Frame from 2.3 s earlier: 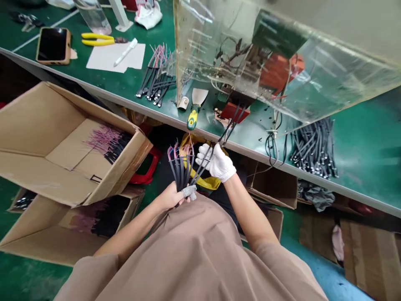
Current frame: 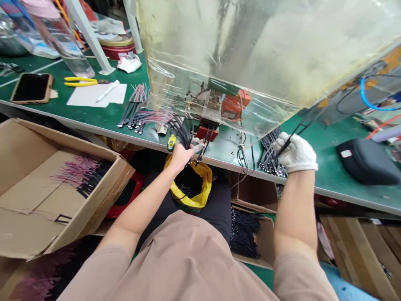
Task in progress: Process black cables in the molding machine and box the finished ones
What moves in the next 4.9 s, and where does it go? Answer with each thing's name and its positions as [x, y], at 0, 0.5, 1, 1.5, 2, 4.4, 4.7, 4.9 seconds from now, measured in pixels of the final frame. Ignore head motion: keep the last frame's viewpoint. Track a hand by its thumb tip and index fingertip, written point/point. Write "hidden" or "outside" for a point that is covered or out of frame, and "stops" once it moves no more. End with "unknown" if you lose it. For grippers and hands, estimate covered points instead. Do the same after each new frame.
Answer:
fanned bunch of black cables with pink wires: [180, 132] [195, 140] [93, 163] [104, 161] [102, 162] [165, 205] [160, 195] [153, 175]
pair of black cables: [205, 144] [207, 140] [144, 160] [146, 162] [144, 162] hidden hidden hidden
pair of black cables: [290, 140] [284, 148] [214, 165] [209, 147] [211, 144] [207, 144] stops
left hand: [204, 147]/[196, 148] [209, 156]/[205, 165] [148, 185]/[151, 193] [146, 181]/[150, 188] [143, 181]/[147, 187] [180, 224]/[177, 233] [179, 215]/[178, 223] [181, 191]/[182, 189]
right hand: [289, 138]/[287, 135] [285, 144]/[280, 143] [209, 176]/[205, 173] [202, 141]/[203, 143] [204, 132]/[204, 132] unknown

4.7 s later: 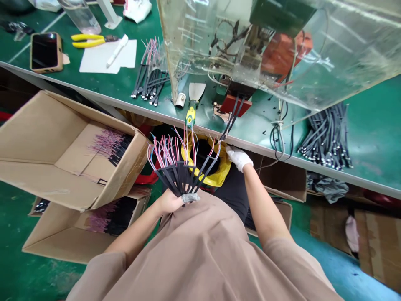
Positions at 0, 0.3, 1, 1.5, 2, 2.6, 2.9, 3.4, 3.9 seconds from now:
fanned bunch of black cables with pink wires: [178, 174] [170, 154] [224, 103] [210, 131] [200, 162] [184, 167] [185, 156] [193, 159] [200, 162]
pair of black cables: [232, 118] [232, 118] [237, 111] [226, 128] hidden hidden hidden hidden hidden
black plastic molding scrap: hidden hidden hidden hidden [240, 113] [300, 122] hidden hidden hidden
left hand: [198, 196]/[196, 202] [200, 173]/[201, 171] [237, 132]/[230, 132] [228, 149]/[223, 155] [218, 185]/[209, 191] [199, 187]/[201, 187] [198, 174]/[201, 171] [196, 174]/[200, 173] [198, 180]/[199, 181]
right hand: [225, 148]/[226, 151] [227, 153]/[226, 153] [247, 116]/[248, 115] [221, 121]/[223, 126] [246, 95]/[238, 106] [292, 115]/[282, 114] [247, 151]/[244, 144] [201, 156]/[202, 153] [217, 141]/[229, 146]

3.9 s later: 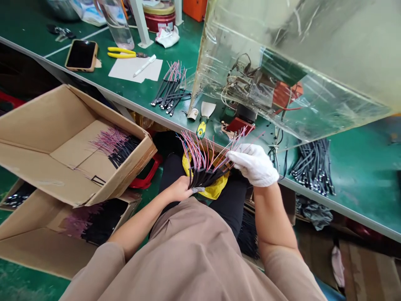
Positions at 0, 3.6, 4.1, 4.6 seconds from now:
fanned bunch of black cables with pink wires: [204, 171] [116, 155] stops
left hand: [199, 189]/[198, 191] [118, 153]/[116, 156] [142, 159]/[143, 152] [180, 165]/[186, 159]

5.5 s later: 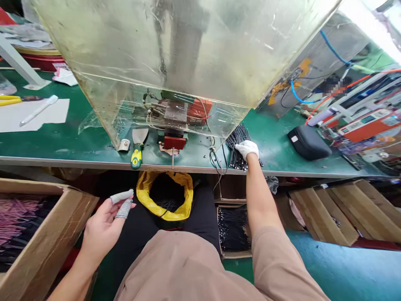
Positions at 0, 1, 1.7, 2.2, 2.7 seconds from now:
pair of black cables: hidden [251, 133] [163, 212] hidden hidden
left hand: [131, 205]/[128, 195] [135, 194]/[137, 184] [136, 193]/[138, 185] [138, 193]/[141, 185] [134, 194]/[140, 185]
right hand: [235, 146]/[237, 148] [253, 124]/[254, 122] [174, 192]/[170, 191] unknown

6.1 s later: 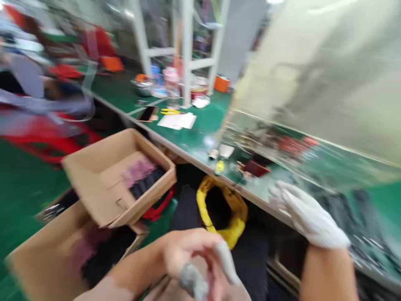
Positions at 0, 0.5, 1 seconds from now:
left hand: outside/[237, 299] [225, 217]/[235, 217] [237, 182]/[234, 174]

